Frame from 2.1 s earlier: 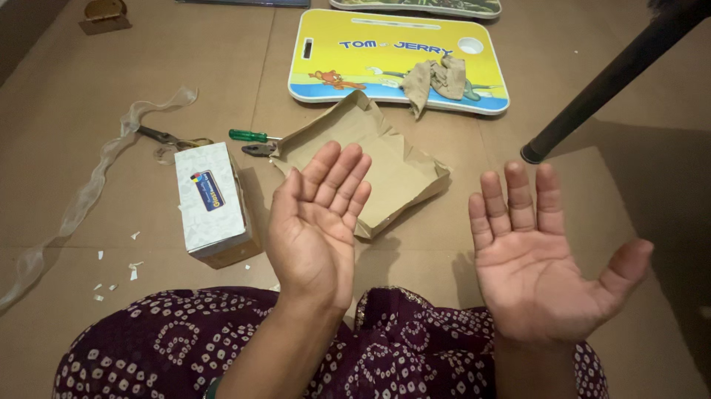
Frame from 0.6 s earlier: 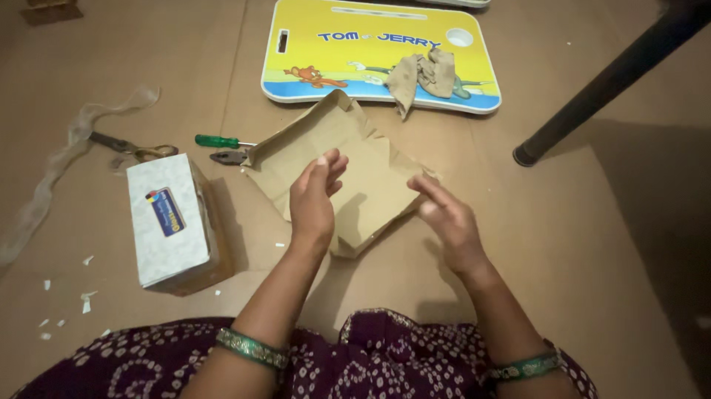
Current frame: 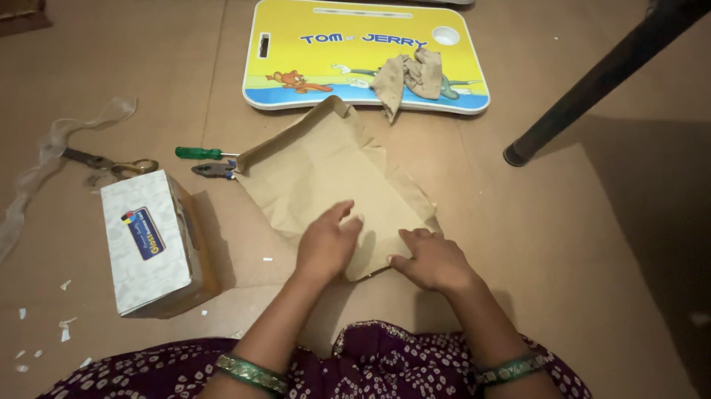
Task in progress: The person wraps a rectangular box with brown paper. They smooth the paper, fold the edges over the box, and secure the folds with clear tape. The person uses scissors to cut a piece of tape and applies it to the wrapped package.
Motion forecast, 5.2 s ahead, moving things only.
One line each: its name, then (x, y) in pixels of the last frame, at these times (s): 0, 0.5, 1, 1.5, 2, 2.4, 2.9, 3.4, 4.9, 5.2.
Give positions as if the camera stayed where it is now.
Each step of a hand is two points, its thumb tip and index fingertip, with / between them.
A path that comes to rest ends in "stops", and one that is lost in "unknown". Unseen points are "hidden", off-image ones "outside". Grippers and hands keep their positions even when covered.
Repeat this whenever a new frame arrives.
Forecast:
brown paper sheet: (337, 188) (361, 215) (367, 214) (363, 223) (362, 212) (375, 209) (378, 213) (375, 215) (381, 219) (375, 228)
left hand: (356, 219)/(348, 203) (390, 283)/(389, 242) (379, 272)/(352, 234) (345, 242)/(308, 214) (339, 231)/(304, 198) (345, 222)/(325, 178) (381, 234)/(364, 208) (376, 248)/(355, 215) (361, 245)/(346, 208) (353, 254)/(344, 213)
right hand: (392, 260)/(404, 231) (392, 272)/(388, 239) (371, 306)/(387, 239) (388, 327)/(378, 239) (399, 310)/(396, 228) (383, 288)/(399, 237) (381, 277)/(387, 221) (410, 228)/(431, 200) (426, 219)/(453, 190) (424, 237)/(458, 212)

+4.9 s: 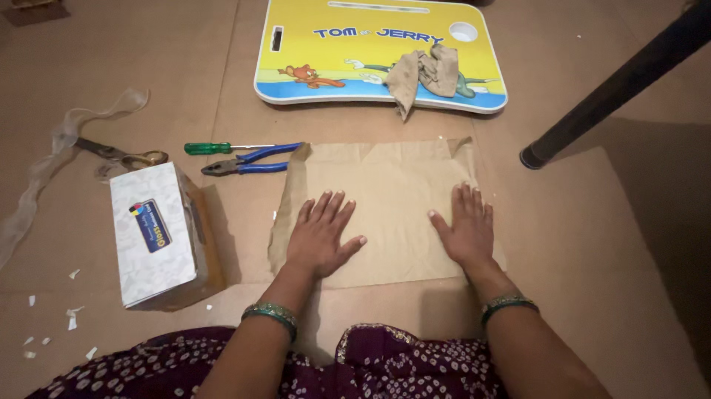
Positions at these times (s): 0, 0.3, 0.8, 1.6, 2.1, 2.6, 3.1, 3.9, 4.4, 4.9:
brown paper sheet: (384, 213) (378, 222) (366, 235) (364, 233) (365, 236) (369, 235) (378, 223) stops
left hand: (364, 239)/(349, 201) (356, 248)/(347, 206) (415, 237)/(418, 214) (410, 227)/(406, 199) (417, 232)/(404, 197) (431, 261)/(442, 235) (469, 246)/(464, 208) (438, 196)/(434, 172) (400, 192)/(387, 162) (367, 183)/(344, 152)
right hand: (431, 214)/(459, 185) (428, 233)/(463, 207) (411, 242)/(441, 217) (406, 214)/(427, 189) (443, 265)/(458, 200) (460, 269)/(460, 201) (470, 263)/(503, 197) (435, 192)/(440, 175) (405, 215)/(425, 187) (399, 215)/(427, 183)

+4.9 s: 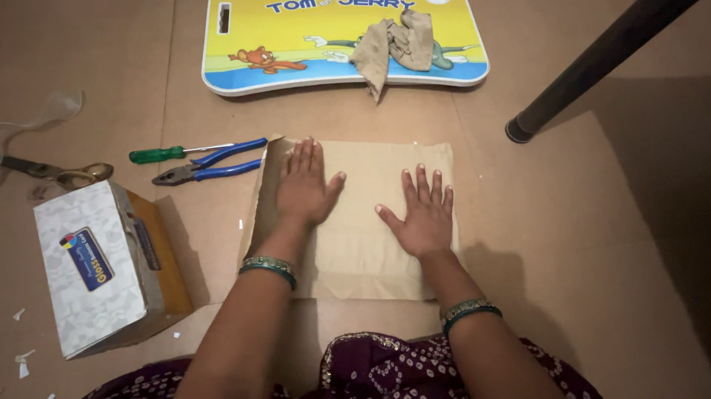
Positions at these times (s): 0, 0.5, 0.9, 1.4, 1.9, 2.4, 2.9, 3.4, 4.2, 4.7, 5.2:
brown paper sheet: (353, 219) (356, 218) (344, 218) (342, 220) (338, 218) (341, 217) (340, 212) (343, 218) (346, 232) (338, 241) (349, 234)
left hand: (340, 175)/(314, 142) (330, 175)/(298, 143) (311, 172)/(278, 141) (301, 176)/(262, 148) (292, 184)/(253, 156) (290, 184)/(255, 155) (355, 196)/(338, 164) (304, 187)/(265, 158) (356, 250)/(336, 210) (318, 277)/(285, 238) (311, 263)/(275, 228)
right hand: (378, 208)/(407, 170) (378, 207)/(411, 170) (380, 207)/(412, 169) (381, 208)/(414, 170) (398, 201)/(435, 166) (403, 196)/(443, 162) (370, 205)/(389, 167) (390, 198)/(427, 164) (324, 266)/(332, 224) (362, 257)/(389, 217) (397, 233)/(437, 199)

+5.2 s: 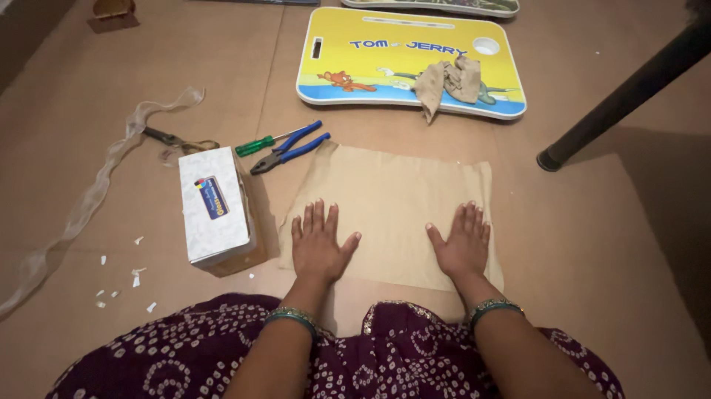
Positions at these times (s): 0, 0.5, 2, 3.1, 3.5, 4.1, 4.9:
brown paper sheet: (391, 216) (391, 208) (387, 206) (374, 200) (380, 208) stops
orange and white business card box: (220, 211) (220, 211) (220, 211) (220, 211) (213, 201) (225, 184) (388, 194)
left hand: (357, 235)/(331, 205) (353, 218)/(330, 187) (374, 213)/(355, 183) (321, 193)/(275, 159) (254, 205)/(186, 177) (237, 191)/(171, 161) (364, 195)/(357, 177)
right hand: (428, 227)/(465, 203) (424, 223)/(465, 203) (383, 229)/(407, 198) (373, 235)/(392, 195) (293, 255)/(303, 216) (319, 241)/(330, 214) (433, 188)/(412, 185)

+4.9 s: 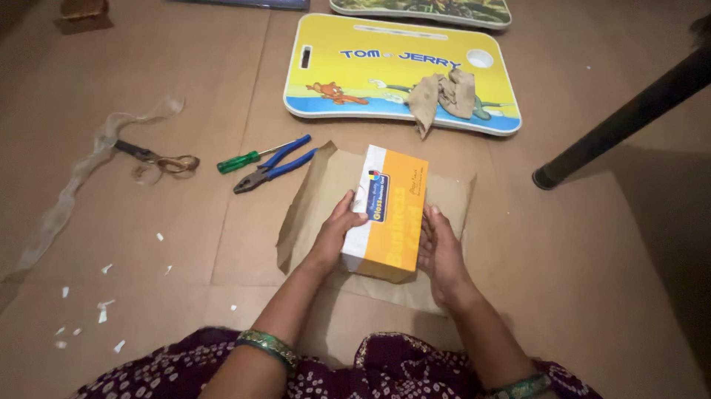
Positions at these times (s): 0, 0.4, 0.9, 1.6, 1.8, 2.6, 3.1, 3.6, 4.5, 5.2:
brown paper sheet: (378, 227) (378, 227) (378, 227) (378, 227) (378, 227) (378, 227) (378, 227) (378, 227) (383, 230) (391, 232)
orange and white business card box: (386, 213) (389, 217) (387, 214) (383, 203) (402, 225) (397, 205) stops
left hand: (361, 215)/(352, 193) (366, 221)/(362, 200) (361, 213)/(360, 196) (353, 209)/(359, 181) (362, 222)/(380, 194) (359, 192)/(340, 180) (352, 187)/(349, 172) (346, 192)/(351, 176) (308, 201)/(293, 192) (345, 191)/(339, 193)
right hand: (435, 211)/(411, 205) (443, 211)/(422, 206) (418, 235)/(423, 207) (436, 219)/(439, 200) (463, 200)/(438, 192) (459, 209)/(443, 210) (437, 218)/(441, 220) (434, 218)/(444, 220) (429, 225)/(470, 197) (437, 257)/(488, 206)

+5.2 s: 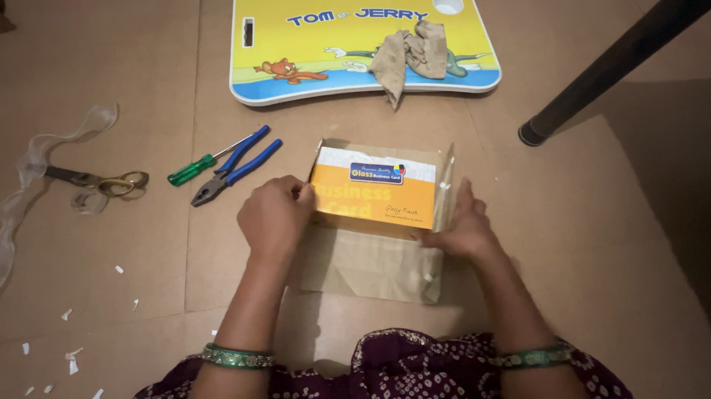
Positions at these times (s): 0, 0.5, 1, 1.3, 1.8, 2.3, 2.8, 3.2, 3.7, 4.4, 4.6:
brown paper sheet: (369, 224) (373, 223) (372, 224) (373, 223) (370, 223) (369, 222) (368, 222) (352, 220) stops
left hand: (308, 189)/(303, 191) (312, 191)/(306, 192) (310, 188)/(307, 190) (313, 189)/(308, 192) (311, 193)/(319, 193) (312, 203)/(321, 194) (333, 209)/(320, 193) (363, 247)/(367, 178) (344, 237)/(342, 168) (351, 243)/(337, 176) (348, 243)/(341, 169)
right hand: (423, 241)/(473, 177) (457, 224)/(474, 181) (434, 212)/(438, 192) (434, 207)/(436, 194) (439, 213)/(436, 197) (423, 217)/(435, 201) (419, 216)/(436, 193) (448, 237)/(478, 174) (418, 241)/(457, 169) (437, 233)/(458, 180) (440, 234)/(456, 180)

